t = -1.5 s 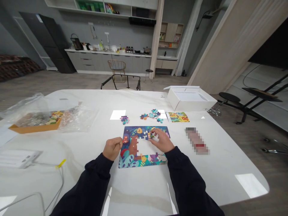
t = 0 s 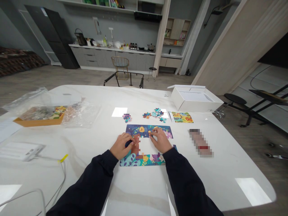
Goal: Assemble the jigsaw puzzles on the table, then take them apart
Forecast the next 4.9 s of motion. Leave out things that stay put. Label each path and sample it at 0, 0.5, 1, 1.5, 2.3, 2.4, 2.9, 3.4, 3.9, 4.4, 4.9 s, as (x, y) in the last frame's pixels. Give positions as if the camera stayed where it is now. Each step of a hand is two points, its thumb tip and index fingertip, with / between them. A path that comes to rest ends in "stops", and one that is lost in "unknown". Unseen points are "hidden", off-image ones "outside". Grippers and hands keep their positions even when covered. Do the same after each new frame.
dark blue puzzle piece: (148, 115) (148, 115) (147, 115) (147, 115) (145, 140) stops
left hand: (132, 142)/(134, 144) (131, 141)/(133, 143) (131, 141)/(133, 143) (131, 141)/(133, 142) (135, 145)/(140, 141) (135, 147)/(142, 142) (136, 147)/(143, 144) (136, 147)/(142, 143) (136, 147)/(142, 144) (134, 144)/(139, 139) (135, 144)/(139, 140)
right hand: (151, 136)/(148, 134) (154, 125)/(152, 118) (148, 118)/(146, 113) (147, 121)/(147, 112) (143, 144)/(143, 139) (143, 145)/(143, 139) (143, 144)/(142, 139) (144, 144)/(142, 139) (144, 143)/(143, 138) (155, 124)/(156, 115) (153, 117)/(154, 110)

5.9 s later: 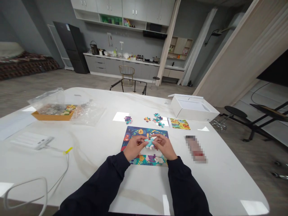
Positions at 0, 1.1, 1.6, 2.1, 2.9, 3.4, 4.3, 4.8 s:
turquoise and white puzzle piece: (150, 143) (157, 149) (163, 151) (161, 150) (155, 150) stops
left hand: (149, 142)/(147, 140) (155, 153)/(156, 149) (162, 157)/(163, 156) (156, 153)/(159, 146) (153, 155)/(154, 154) stops
right hand: (152, 142)/(151, 138) (165, 135)/(167, 138) (168, 135)/(168, 138) (168, 136)/(168, 138) (165, 137)/(166, 138) (169, 136)/(169, 138) (171, 135)/(171, 138) (171, 135)/(171, 138)

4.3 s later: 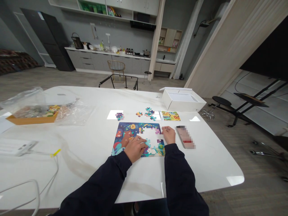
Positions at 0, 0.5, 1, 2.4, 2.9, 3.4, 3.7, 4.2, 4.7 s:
blue patterned puzzle piece: hidden hidden hidden (137, 113) (136, 114) (137, 113) (140, 114) (145, 115) (145, 115)
pink puzzle piece: (122, 117) (122, 117) (122, 117) (122, 117) (122, 117) (122, 117) (122, 117) (122, 117) (115, 118)
teal and indigo puzzle piece: (119, 119) (119, 119) (119, 119) (119, 119) (119, 119) (119, 119) (119, 119) (119, 119) (109, 120)
left hand: (145, 147)/(147, 148) (145, 148)/(148, 147) (147, 122)/(150, 117) (136, 114)/(136, 111) (137, 116)/(134, 113) (137, 115)/(134, 111) (140, 116)/(139, 111) (136, 116)/(136, 112) (111, 121)/(111, 118)

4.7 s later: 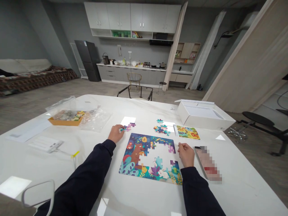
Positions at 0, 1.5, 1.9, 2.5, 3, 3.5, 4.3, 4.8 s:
purple puzzle piece: (132, 125) (173, 157) (175, 158) (175, 158) (175, 159) (174, 159) stops
left hand: (124, 130)/(124, 128) (176, 163)/(175, 159) (174, 162)/(176, 162) (169, 161)/(176, 162) (171, 164)/(177, 162) (171, 167)/(176, 165) (126, 131)/(122, 127) (119, 137)/(117, 130)

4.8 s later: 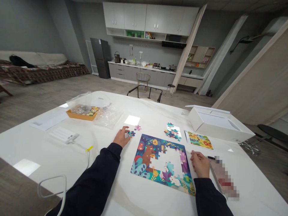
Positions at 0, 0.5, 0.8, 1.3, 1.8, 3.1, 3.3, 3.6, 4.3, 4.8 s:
pink puzzle piece: (138, 128) (138, 128) (138, 128) (137, 128) (137, 128) (158, 151) (173, 158) (177, 161) (176, 161) (173, 144)
left hand: (130, 137)/(129, 129) (130, 135)/(130, 130) (139, 131)/(135, 126) (140, 130)/(136, 125) (137, 130)/(134, 125) (154, 152)/(156, 149) (169, 159)/(172, 156) (176, 161)/(180, 161) (174, 162)/(178, 162) (171, 148)/(173, 142)

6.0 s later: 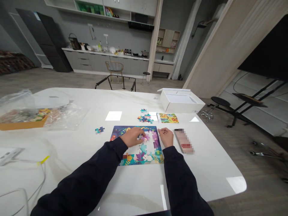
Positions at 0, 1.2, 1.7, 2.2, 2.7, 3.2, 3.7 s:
pink puzzle piece: (146, 137) (152, 135) (150, 135) stops
teal and indigo puzzle piece: (99, 130) (99, 130) (100, 130) (100, 130) (102, 130) (107, 131) (102, 129)
left hand: (142, 140)/(145, 137) (147, 137)/(150, 138) (106, 131)/(105, 126) (99, 133)/(96, 130) (100, 134)/(97, 130) (103, 135)/(100, 132) (100, 133)/(96, 128)

